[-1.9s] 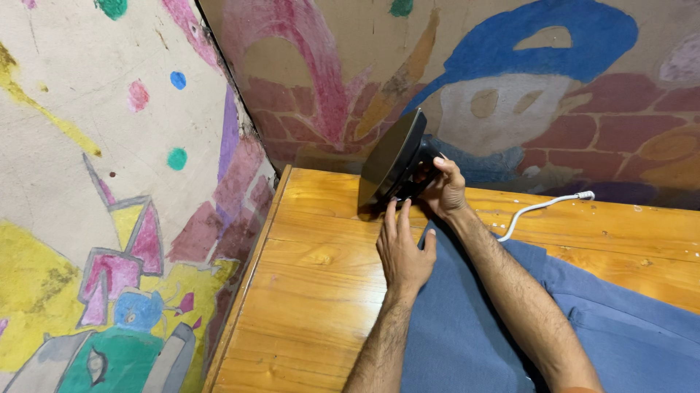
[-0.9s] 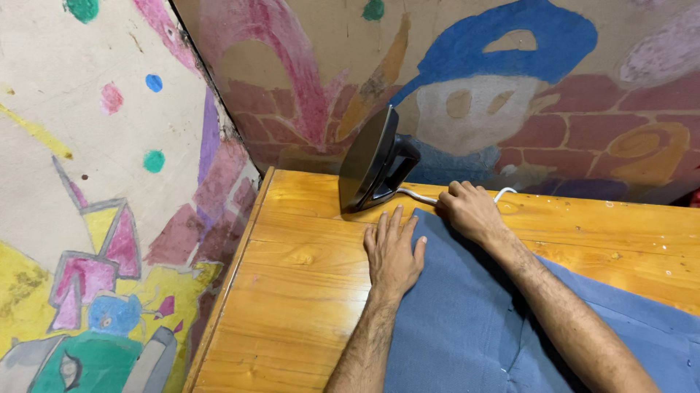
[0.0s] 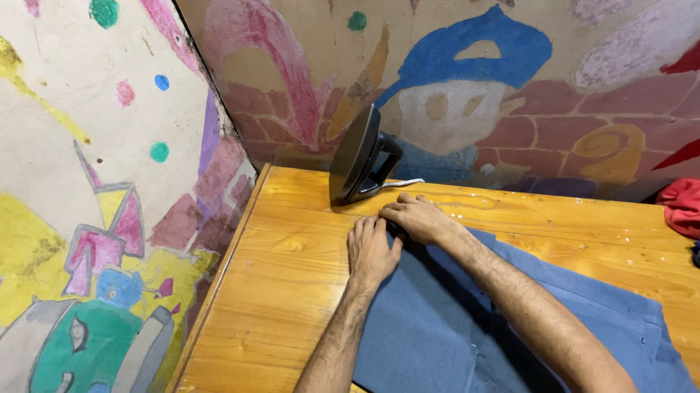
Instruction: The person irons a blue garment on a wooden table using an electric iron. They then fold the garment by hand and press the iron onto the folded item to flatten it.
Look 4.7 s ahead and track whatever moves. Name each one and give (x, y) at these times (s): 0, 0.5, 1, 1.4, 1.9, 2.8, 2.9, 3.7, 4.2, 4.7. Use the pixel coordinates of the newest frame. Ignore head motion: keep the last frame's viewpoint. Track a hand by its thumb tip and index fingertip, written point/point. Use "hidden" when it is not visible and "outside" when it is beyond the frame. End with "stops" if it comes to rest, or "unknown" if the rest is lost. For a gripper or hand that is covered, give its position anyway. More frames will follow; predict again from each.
blue garment: (492, 314) (488, 318) (498, 312) (547, 338) (538, 334) (526, 338) (524, 333) (474, 315) (449, 305) (451, 325)
left hand: (400, 238)/(383, 217) (380, 292)/(351, 283) (391, 302)/(367, 286) (534, 361)/(511, 334) outside/(627, 390) (593, 356)/(592, 330) (574, 354)/(581, 316) (499, 342)/(469, 296) (471, 348)/(427, 327) (468, 380)/(439, 362)
right hand: (401, 230)/(384, 214) (403, 211)/(393, 206) (427, 189)/(411, 187) (538, 204)/(522, 202) (648, 269)/(631, 257) (613, 326)/(619, 307) (582, 328)/(602, 302) (485, 306)/(472, 266) (441, 302)/(413, 274) (442, 329)/(435, 293)

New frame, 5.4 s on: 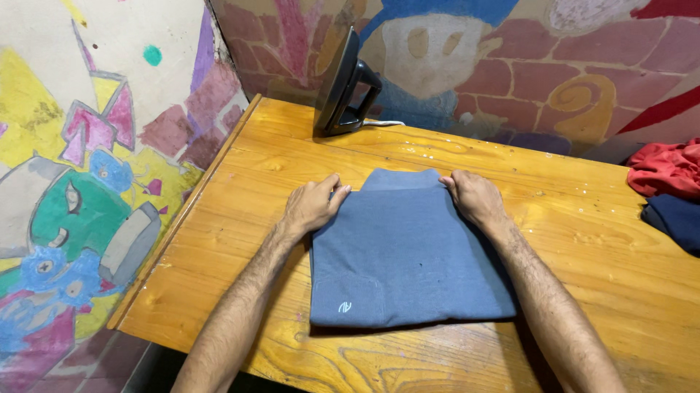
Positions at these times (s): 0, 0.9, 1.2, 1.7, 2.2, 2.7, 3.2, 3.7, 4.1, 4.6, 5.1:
black electric iron: (345, 87) (345, 87) (345, 87) (345, 87) (345, 87) (345, 87) (340, 85) (339, 79) (357, 124) (367, 189) (353, 179)
white power cord: (384, 122) (384, 122) (384, 122) (384, 122) (384, 122) (384, 122) hidden hidden hidden (443, 133) (434, 137)
left hand: (349, 188)/(338, 192) (392, 314)/(378, 257) (382, 314)/(371, 257) (398, 248)/(384, 206) (374, 234)/(365, 191) (320, 169)/(318, 162) (305, 159)/(307, 161) (305, 158)/(306, 161) (288, 156)/(290, 150) (312, 212)/(299, 199) (313, 214)/(308, 197)
right hand: (442, 181)/(458, 186) (428, 273)/(433, 235) (435, 271)/(443, 231) (423, 223)/(427, 197) (410, 211)/(418, 182) (371, 126)/(386, 103) (377, 73)/(364, 76) (364, 59)/(368, 75) (347, 107)/(373, 99) (348, 182)/(374, 163) (325, 163)/(355, 148)

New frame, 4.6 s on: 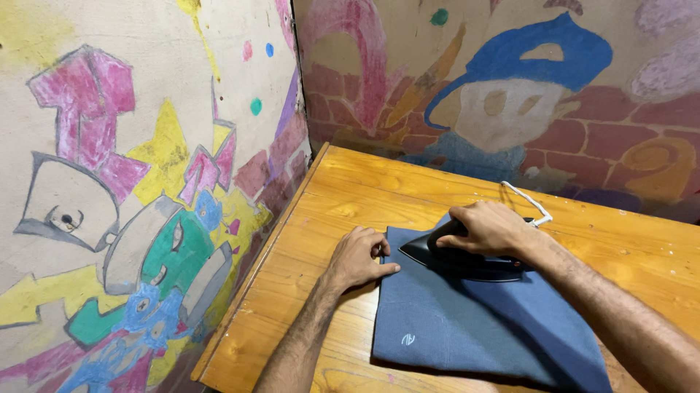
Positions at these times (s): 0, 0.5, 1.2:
black electric iron: (459, 253) (439, 241) (459, 254)
right hand: (439, 245)/(463, 226) (411, 223)/(438, 209) (432, 241)/(457, 224)

